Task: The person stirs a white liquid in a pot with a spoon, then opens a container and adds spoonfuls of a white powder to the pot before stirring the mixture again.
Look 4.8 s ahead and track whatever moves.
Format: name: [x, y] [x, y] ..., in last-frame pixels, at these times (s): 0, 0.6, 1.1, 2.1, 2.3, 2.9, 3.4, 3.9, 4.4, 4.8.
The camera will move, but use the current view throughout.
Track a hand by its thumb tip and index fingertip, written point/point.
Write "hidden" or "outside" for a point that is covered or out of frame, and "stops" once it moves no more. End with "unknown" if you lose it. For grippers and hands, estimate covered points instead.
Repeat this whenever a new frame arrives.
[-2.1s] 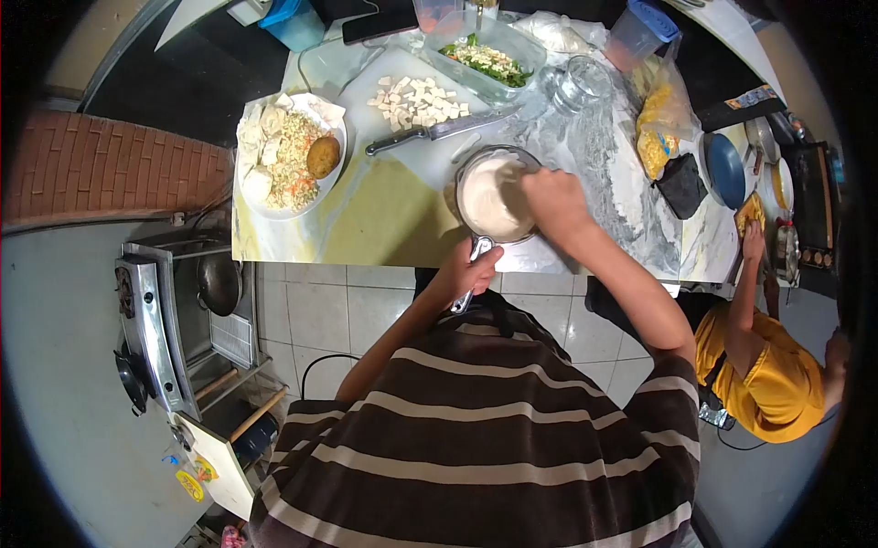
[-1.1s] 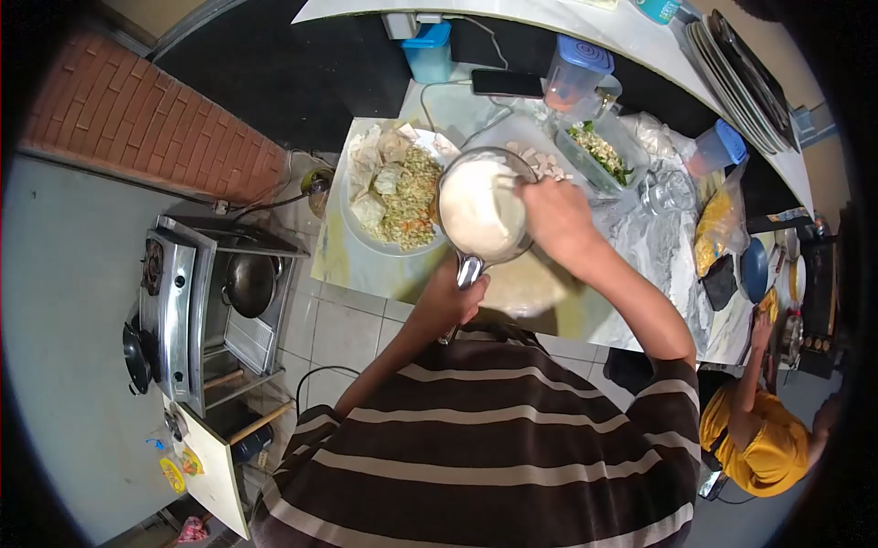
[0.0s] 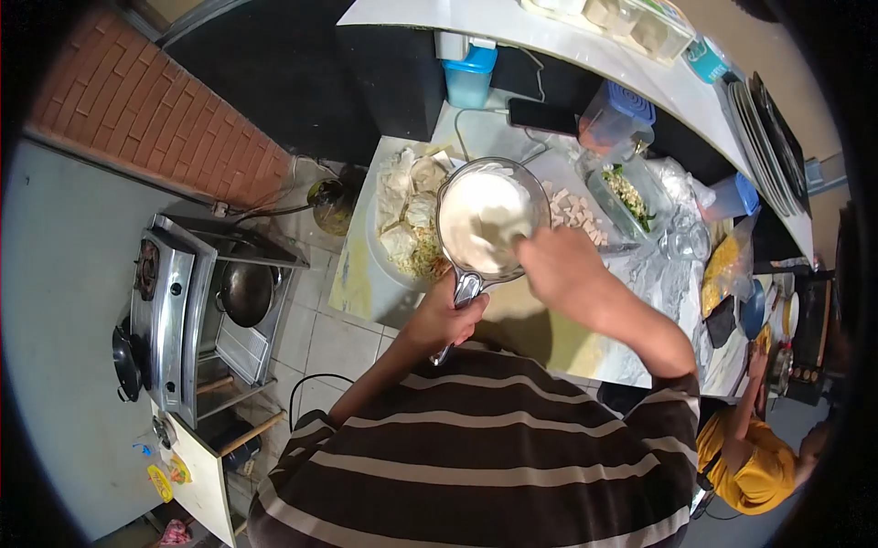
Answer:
small steel saucepan with handle: [492, 222] [494, 231] [492, 218] [471, 208] [472, 213] [460, 215] [476, 223] [476, 231] [457, 225] [471, 233]
metal spoon: [513, 238] [529, 247] [517, 193] [506, 188] [481, 219] [476, 238] [509, 203] [507, 208] [503, 222] [496, 187]
left hand: [489, 301]/[484, 288] [488, 310]/[485, 294] [491, 296]/[483, 275] [474, 289]/[467, 274] [482, 292]/[469, 286] [466, 293]/[455, 288] [473, 307]/[468, 294] [472, 318]/[460, 309] [458, 307]/[447, 299] [462, 312]/[458, 299]
right hand: [545, 261]/[541, 260] [559, 271]/[557, 268] [534, 220]/[529, 211] [524, 214]/[514, 198] [509, 233]/[499, 222] [507, 258]/[500, 251] [537, 231]/[535, 218] [547, 240]/[535, 209] [545, 250]/[541, 235] [534, 198]/[527, 181]

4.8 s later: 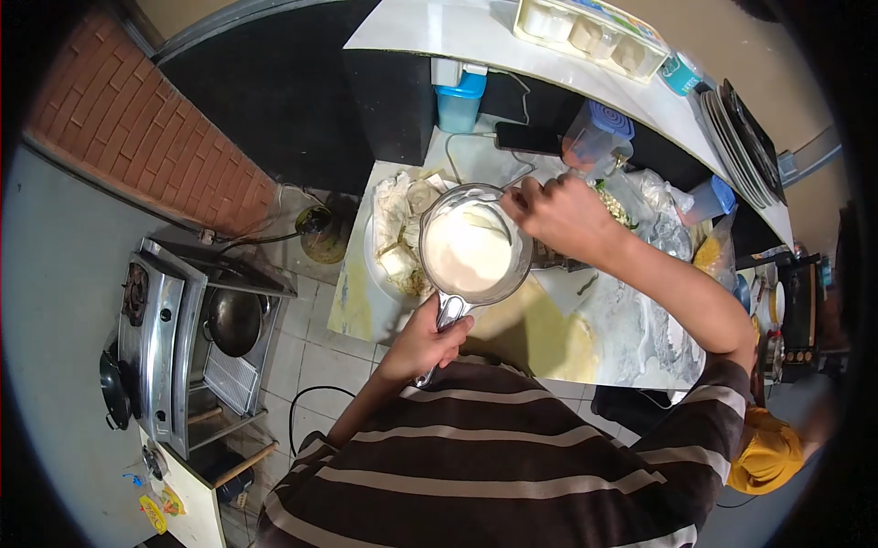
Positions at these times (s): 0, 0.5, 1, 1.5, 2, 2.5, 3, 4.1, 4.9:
small steel saucepan with handle: [476, 247] [466, 242] [479, 249] [492, 254] [493, 246] [497, 249] [502, 253] [498, 260] [494, 224]
metal spoon: [499, 201] [510, 234] [530, 236] [529, 219] [505, 243] [537, 225] [501, 260] [513, 248] [519, 239]
left hand: [472, 321]/[467, 310] [472, 319]/[462, 310] [481, 326]/[474, 314] [488, 329]/[480, 318] [486, 325]/[478, 312] [487, 328]/[481, 313] [488, 335]/[485, 321] [487, 342]/[484, 326] [480, 303]/[475, 290]
right hand: [534, 210]/[527, 194] [533, 250]/[520, 232] [539, 237]/[540, 232] [542, 222]/[539, 217] [523, 263]/[515, 253] [552, 245]/[548, 236] [535, 289]/[520, 283] [530, 269]/[523, 258] [540, 264]/[531, 252]

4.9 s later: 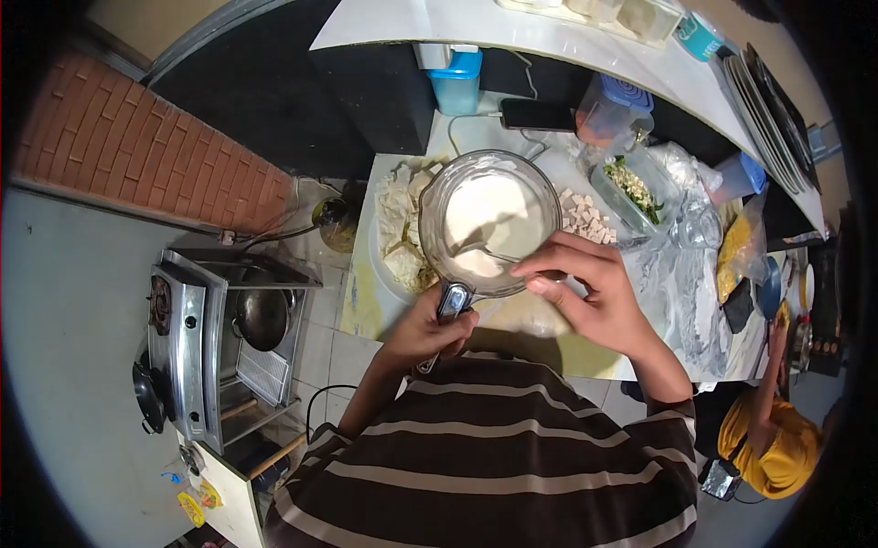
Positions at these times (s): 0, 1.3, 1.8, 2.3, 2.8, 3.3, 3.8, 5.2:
small steel saucepan with handle: [490, 227] [473, 239] [461, 237] [469, 237] [472, 237] [475, 239] [477, 245] [475, 238]
metal spoon: [506, 258] [477, 278] [472, 298] [463, 292] [477, 293] [470, 300] [457, 313] [467, 270]
left hand: [476, 318]/[473, 301] [487, 328]/[476, 318] [478, 324]/[465, 316] [483, 331]/[471, 317] [483, 332]/[475, 318] [486, 338]/[476, 324] [484, 345]/[477, 327] [484, 332]/[477, 312]
right hand: [532, 286]/[520, 274] [527, 282]/[497, 284] [510, 309]/[488, 322] [507, 314]/[482, 321] [512, 312]/[494, 319] [499, 316]/[487, 325] [505, 342]/[480, 340] [507, 279]/[485, 291]

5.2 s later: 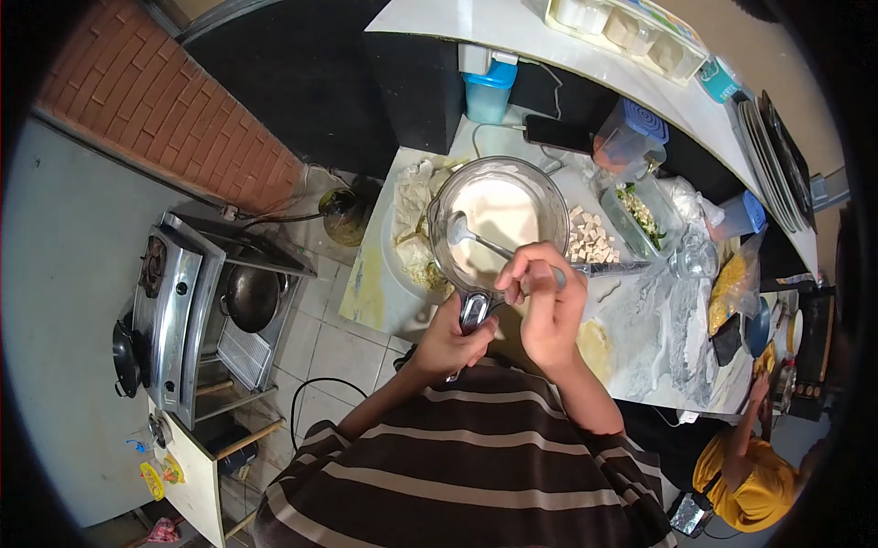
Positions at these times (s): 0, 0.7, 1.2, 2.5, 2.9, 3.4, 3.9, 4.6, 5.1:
metal spoon: [498, 249] [498, 270] [480, 261] [533, 266] [548, 265] [561, 250] [541, 227] [539, 253] [551, 235]
left hand: [496, 321]/[491, 302] [495, 337]/[486, 325] [487, 325]/[478, 313] [489, 318]/[480, 299] [493, 324]/[484, 308] [495, 323]/[481, 311] [494, 315]/[484, 307] [495, 315]/[483, 307] [496, 323]/[490, 307]
right hand: [536, 261]/[512, 272] [552, 293]/[522, 300] [528, 275]/[498, 281] [609, 262]/[558, 269] [610, 239]/[566, 258] [581, 221]/[584, 238] [552, 260]/[560, 241] [552, 279]/[557, 265] [557, 271]/[549, 243]

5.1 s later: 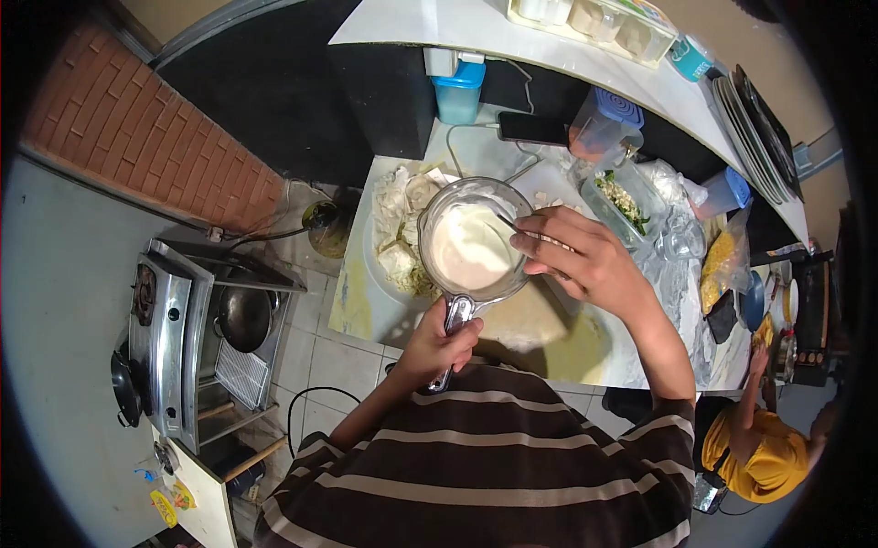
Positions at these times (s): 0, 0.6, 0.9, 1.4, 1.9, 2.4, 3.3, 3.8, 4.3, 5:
small steel saucepan with handle: [476, 241] [484, 245] [480, 245] [496, 251] [493, 251] [503, 255] [498, 245] [494, 242] [488, 239] [478, 232]
metal spoon: [525, 233] [540, 235] [539, 237] [531, 230] [537, 238] [512, 276] [521, 241] [506, 258] [504, 251] [526, 229]
right hand: [535, 268]/[523, 241] [559, 250]/[558, 240] [548, 261]/[553, 250] [543, 239]/[539, 234] [547, 268]/[546, 252] [530, 310]/[527, 293] [548, 275]/[546, 260] [518, 267]/[515, 264] [515, 263]/[513, 258] [539, 243]/[538, 241]

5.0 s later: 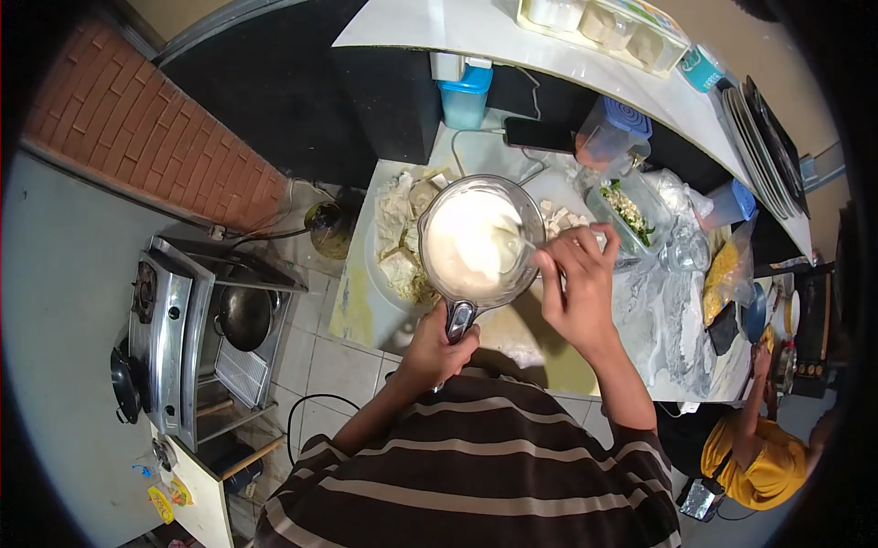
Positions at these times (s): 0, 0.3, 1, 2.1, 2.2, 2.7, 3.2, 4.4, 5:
small steel saucepan with handle: [481, 244] [494, 251] [477, 251] [463, 239] [460, 239] [455, 241] stops
metal spoon: [531, 245] [513, 265] [492, 284] [504, 231] [494, 259] [485, 268] [474, 275] [483, 273] [509, 246]
left hand: [479, 332]/[467, 320] [487, 337]/[478, 323] [479, 336]/[469, 322] [463, 326]/[451, 317] [462, 324]/[448, 315] [461, 327]/[450, 314] [462, 330]/[453, 315] [470, 328]/[459, 308] [463, 330]/[452, 316]
right hand: [544, 260]/[543, 257] [520, 263]/[516, 261] [508, 287]/[507, 287] [508, 245]/[508, 245] [510, 260]/[509, 260] [496, 278]/[498, 278] [488, 285]/[486, 284] [497, 281]/[493, 283] [525, 250]/[525, 252]

